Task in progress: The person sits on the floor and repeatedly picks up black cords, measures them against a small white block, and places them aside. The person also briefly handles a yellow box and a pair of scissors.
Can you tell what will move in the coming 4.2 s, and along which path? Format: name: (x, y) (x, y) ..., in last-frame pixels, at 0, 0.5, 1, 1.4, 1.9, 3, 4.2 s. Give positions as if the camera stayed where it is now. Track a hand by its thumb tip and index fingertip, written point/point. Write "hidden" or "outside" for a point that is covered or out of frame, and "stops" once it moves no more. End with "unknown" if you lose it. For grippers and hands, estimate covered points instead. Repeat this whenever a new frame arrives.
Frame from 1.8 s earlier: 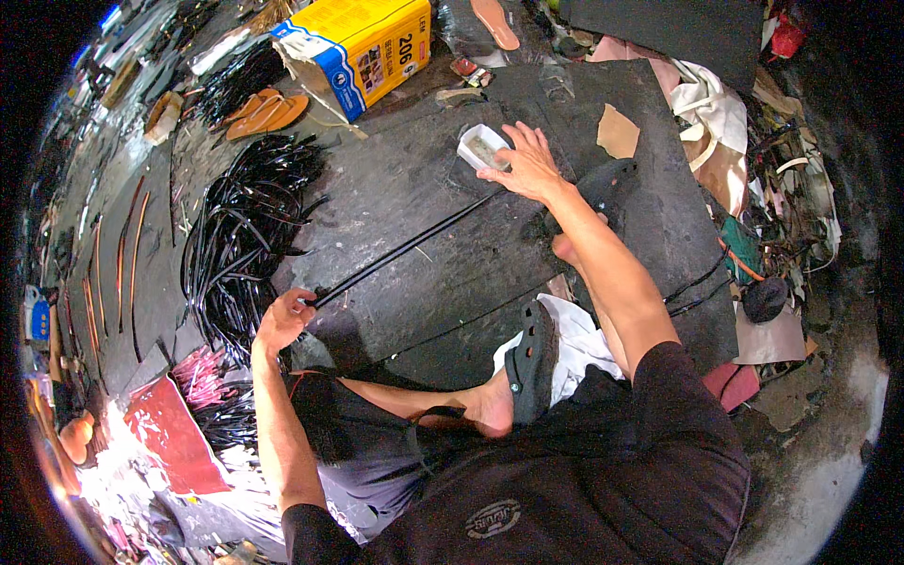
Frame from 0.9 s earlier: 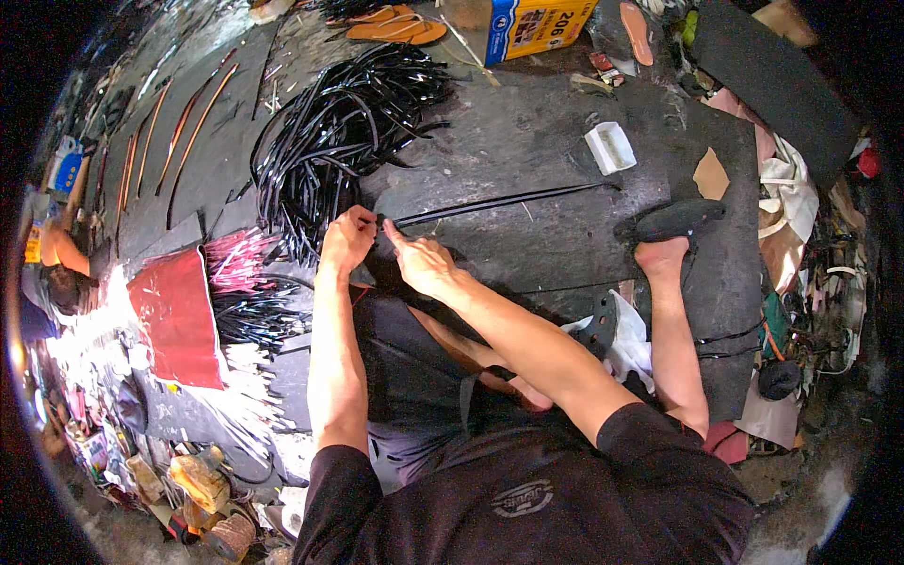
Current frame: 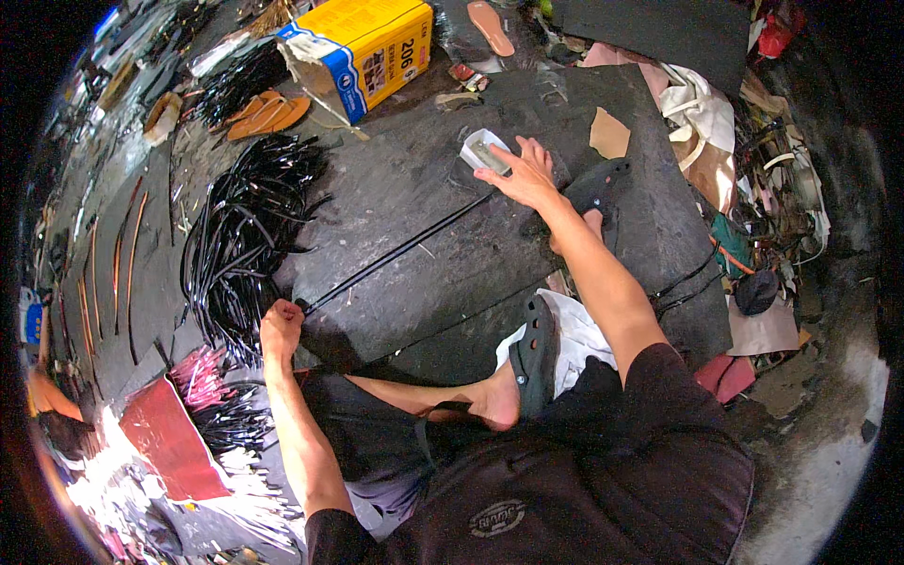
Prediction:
pair of thin black straps: (405, 247) (403, 249) (394, 254) (395, 251) (407, 244) (699, 171) (678, 248)
left hand: (297, 313)/(294, 310) (298, 310)/(295, 309) (297, 307)/(295, 305) (291, 300)/(292, 293) (319, 301)/(318, 286) (769, 108)/(759, 98) (459, 257)/(455, 267)
right hand: (475, 175)/(492, 148) (469, 164)/(483, 160) (407, 283)/(402, 250) (340, 329)/(314, 305) (477, 237)/(482, 206) (511, 293)/(532, 264) (523, 296)/(530, 271)

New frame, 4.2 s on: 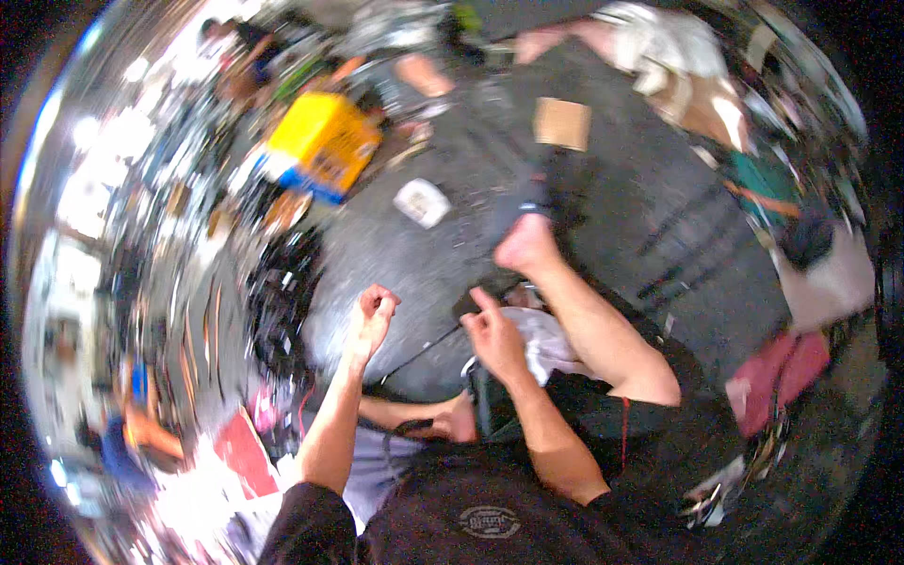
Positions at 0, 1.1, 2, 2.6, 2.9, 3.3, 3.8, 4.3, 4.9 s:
pair of thin black straps: hidden hidden (369, 327) (409, 278) stops
left hand: (392, 297)/(395, 305) (211, 293)/(218, 294) (317, 351)/(319, 354) (358, 326)/(361, 322) stops
right hand: (468, 319)/(478, 293) (461, 335)/(463, 306) (419, 301)/(406, 288) (462, 230)/(459, 214) (461, 225)/(462, 206) (421, 230)/(433, 196) (434, 223)/(441, 213) (467, 251)/(468, 224) (427, 232)/(440, 201)

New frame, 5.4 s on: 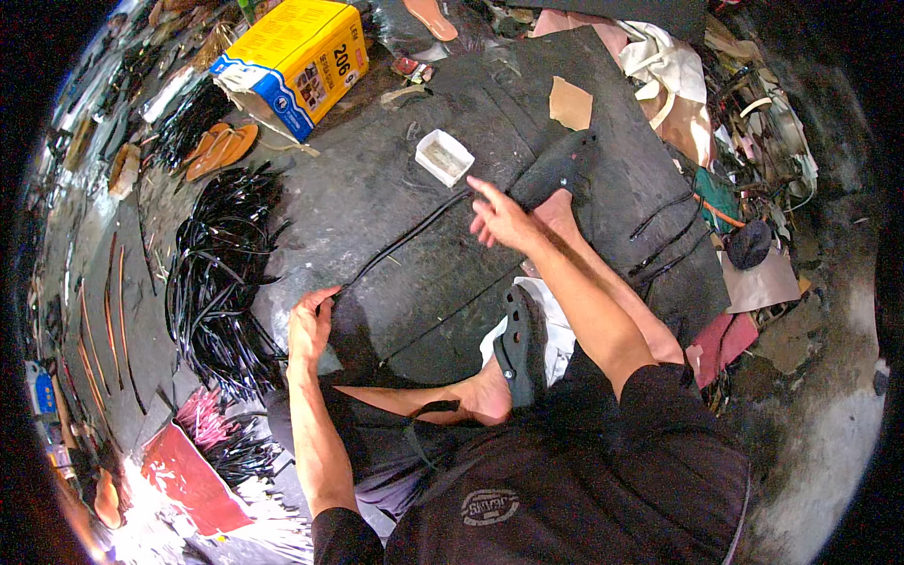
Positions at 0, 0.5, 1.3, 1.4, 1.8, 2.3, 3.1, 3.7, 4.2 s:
pair of thin black straps: (407, 236) (398, 241) (404, 237) (403, 237) (401, 240) (395, 244) (392, 246) (383, 252) (377, 249)
left hand: (327, 302)/(334, 289) (329, 304)/(334, 292) (330, 303)/(335, 290) (330, 303)/(335, 289) (329, 302)/(335, 289) (330, 303)/(331, 296) (314, 309)/(318, 312) (310, 315)/(311, 311) (309, 319)/(307, 316)
right hand: (476, 203)/(470, 179) (419, 260)/(403, 233) (437, 189)/(444, 152) (438, 187)/(445, 155) (452, 183)/(453, 170) (379, 299)/(362, 269) (442, 188)/(447, 158) (414, 268)/(408, 232) (384, 271)/(389, 247)

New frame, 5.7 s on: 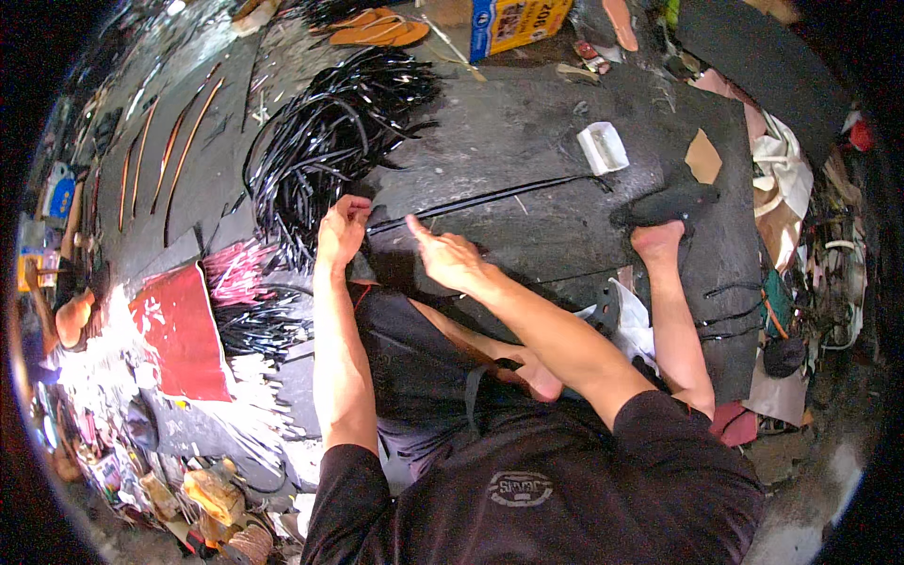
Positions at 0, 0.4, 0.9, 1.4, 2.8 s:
pair of thin black straps: (480, 199) (484, 197) (495, 192) (472, 175) (736, 278)
left hand: (363, 210)/(367, 202) (355, 204)/(359, 196) (394, 219)/(399, 207) (380, 218)/(385, 206) (707, 257)/(705, 248)
right hand: (429, 251)/(416, 216) (399, 246)/(384, 226) (470, 230)/(478, 204) (615, 286)/(633, 261) (633, 265)/(654, 254)

